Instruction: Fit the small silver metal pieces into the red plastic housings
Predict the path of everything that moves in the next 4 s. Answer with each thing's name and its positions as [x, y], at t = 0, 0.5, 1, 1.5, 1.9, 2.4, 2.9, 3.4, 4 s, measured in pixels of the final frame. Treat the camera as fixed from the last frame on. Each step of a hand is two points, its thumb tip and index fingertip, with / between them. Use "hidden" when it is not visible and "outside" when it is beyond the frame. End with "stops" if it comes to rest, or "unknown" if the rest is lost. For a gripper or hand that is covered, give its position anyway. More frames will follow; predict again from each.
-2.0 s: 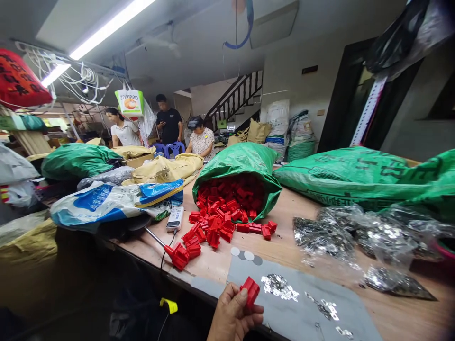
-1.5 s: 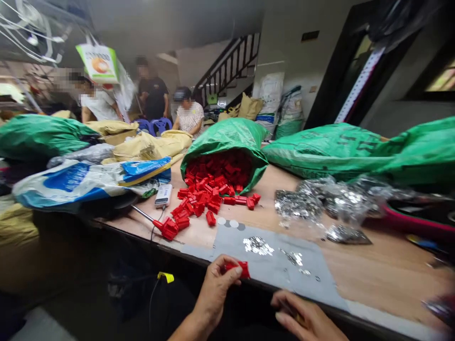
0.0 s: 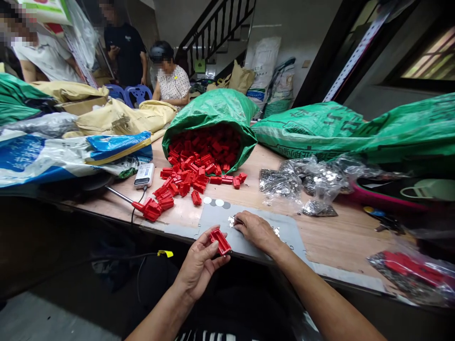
red plastic housing: [220, 242] [222, 244] [223, 245] [228, 257] [236, 264] [229, 249] [225, 237] [228, 244] [231, 250]
small yellow-handled screwdriver: hidden hidden hidden [270, 218] [272, 225] hidden hidden hidden [251, 243]
left hand: [219, 241]/[218, 227] [218, 241]/[218, 229] [229, 247]/[225, 232] [223, 249]/[230, 242] [230, 254]/[236, 252] [232, 248]/[227, 239] [233, 243]/[227, 226] [233, 248]/[231, 230] [238, 256]/[238, 238]
right hand: [238, 225]/[236, 226] [240, 222]/[239, 223] [246, 220]/[243, 222] [265, 218]/[261, 216] [271, 228]/[268, 227] [263, 220]/[261, 220] [244, 232]/[243, 233] [238, 239]/[233, 242] [238, 244]/[243, 243]

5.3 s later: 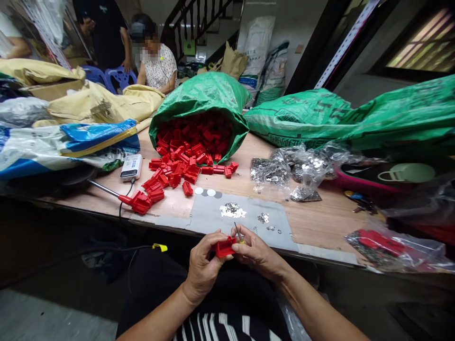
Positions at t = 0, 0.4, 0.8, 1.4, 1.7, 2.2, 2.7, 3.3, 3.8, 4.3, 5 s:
red plastic housing: [226, 247] [211, 230] [211, 229] [213, 222] [219, 226] [218, 226] [211, 220] [210, 223] [211, 222] [210, 227] [217, 235]
small yellow-handled screwdriver: [240, 237] [240, 205] [235, 201] [238, 217] [236, 223] [238, 226] [227, 219] [223, 228] [219, 227] [229, 227] [230, 234]
left hand: [230, 254]/[228, 239] [217, 234]/[211, 222] [216, 232]/[210, 220] [217, 226]/[212, 208] [223, 233]/[223, 216] [221, 229]/[217, 212] [215, 226]/[215, 212] [215, 228]/[218, 215] [214, 228]/[218, 216] [218, 232]/[216, 220] [211, 225]/[218, 228]
right hand: [233, 245]/[233, 237] [236, 209]/[235, 208] [234, 206]/[233, 208] [227, 219]/[225, 217] [222, 226]/[225, 224] [226, 226]/[230, 226] [230, 223]/[223, 220] [226, 228]/[219, 226] [224, 228]/[219, 229] [233, 231]/[225, 229] [228, 239]/[218, 228]

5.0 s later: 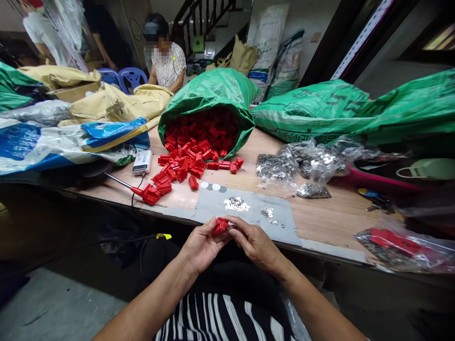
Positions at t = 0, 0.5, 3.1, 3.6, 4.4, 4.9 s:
red plastic housing: [220, 226] [227, 239] hidden hidden hidden hidden
red plastic housing: hidden hidden hidden hidden [189, 192] [208, 209]
small yellow-handled screwdriver: [232, 225] [241, 239] hidden hidden [296, 275] [278, 223]
bunch of red plastic housings: [156, 189] [156, 189] [170, 178] [177, 177] [186, 181] [186, 181]
left hand: [215, 217]/[222, 220] [224, 231]/[224, 235] [183, 182]/[165, 173] [194, 183]/[181, 174] [191, 197]/[190, 188] [214, 214]/[210, 209]
right hand: [230, 230]/[221, 220] [231, 240]/[231, 241] unknown

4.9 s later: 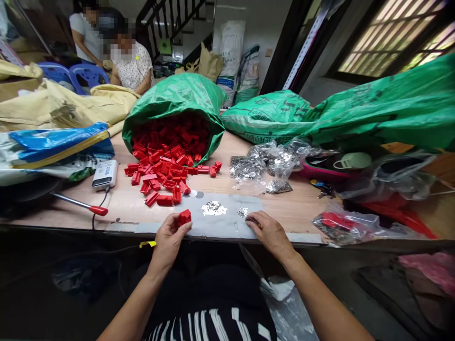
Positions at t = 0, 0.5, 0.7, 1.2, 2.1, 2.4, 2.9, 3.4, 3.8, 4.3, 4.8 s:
red plastic housing: [184, 218] [193, 229] [194, 231] [204, 238] [199, 240] [200, 243] [202, 245] [201, 242] [202, 245] [206, 248] [206, 235]
small yellow-handled screwdriver: [252, 220] [258, 218] [248, 216] [225, 222] [214, 228] [210, 232] [210, 233] [214, 230] [216, 228] [220, 231] [224, 225]
left hand: [191, 222]/[187, 217] [196, 232]/[194, 217] [194, 234]/[195, 219] [212, 246]/[208, 241] [195, 228]/[205, 229] [195, 227]/[205, 233] [197, 229]/[206, 233] [196, 229]/[204, 233] [200, 231]/[203, 234] [204, 230]/[210, 236] [208, 240]/[209, 226]
right hand: [249, 221]/[246, 219] [249, 215]/[249, 213] [241, 217]/[244, 220] [212, 224]/[216, 225] [211, 232]/[208, 234] [212, 236]/[208, 238] [210, 235]/[204, 237] [211, 233]/[207, 234] [209, 235]/[210, 237] [209, 239]/[217, 236] [213, 228]/[219, 228]

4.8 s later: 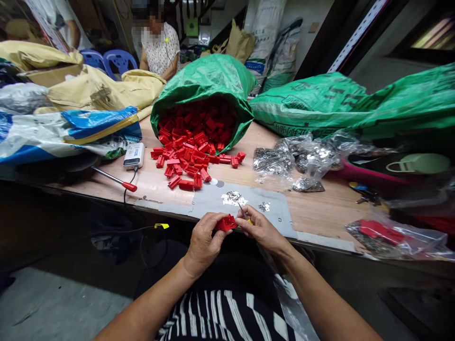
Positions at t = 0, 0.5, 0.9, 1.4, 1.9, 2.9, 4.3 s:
red plastic housing: [227, 224] [228, 234] [229, 234] [219, 220] [213, 218] [217, 214] [219, 215]
small yellow-handled screwdriver: [246, 217] [244, 222] [245, 227] [249, 219] [244, 196] [240, 206] [233, 220]
left hand: [229, 229]/[231, 215] [233, 237]/[236, 226] [234, 243]/[232, 228] [223, 226]/[217, 215] [218, 220]/[213, 205] [223, 219]/[221, 204] [222, 216]/[218, 198]
right hand: [235, 218]/[239, 220] [232, 227]/[241, 225] [235, 230]/[238, 225] [236, 220]/[235, 215] [242, 199]/[242, 200] [228, 207]/[233, 209] [230, 223]/[224, 220]

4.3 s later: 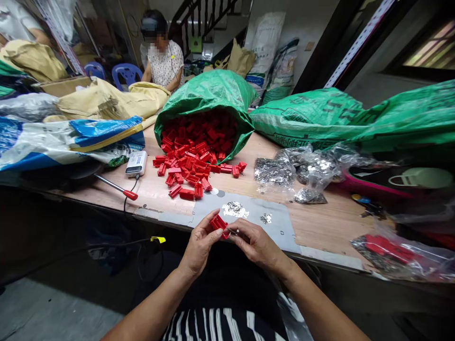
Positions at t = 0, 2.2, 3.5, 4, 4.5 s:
red plastic housing: [220, 226] [229, 228] [223, 227] [221, 227] [229, 233]
small yellow-handled screwdriver: [234, 232] [247, 227] [232, 233] [235, 230] [244, 237]
left hand: [222, 228]/[219, 208] [238, 241]/[233, 220] [224, 232]/[231, 221] [226, 233]/[229, 222] [223, 225]/[221, 232]
right hand: [231, 235]/[224, 232] [233, 228]/[238, 230] [236, 234]/[232, 234] [239, 233]/[233, 231] [238, 242]/[230, 224]

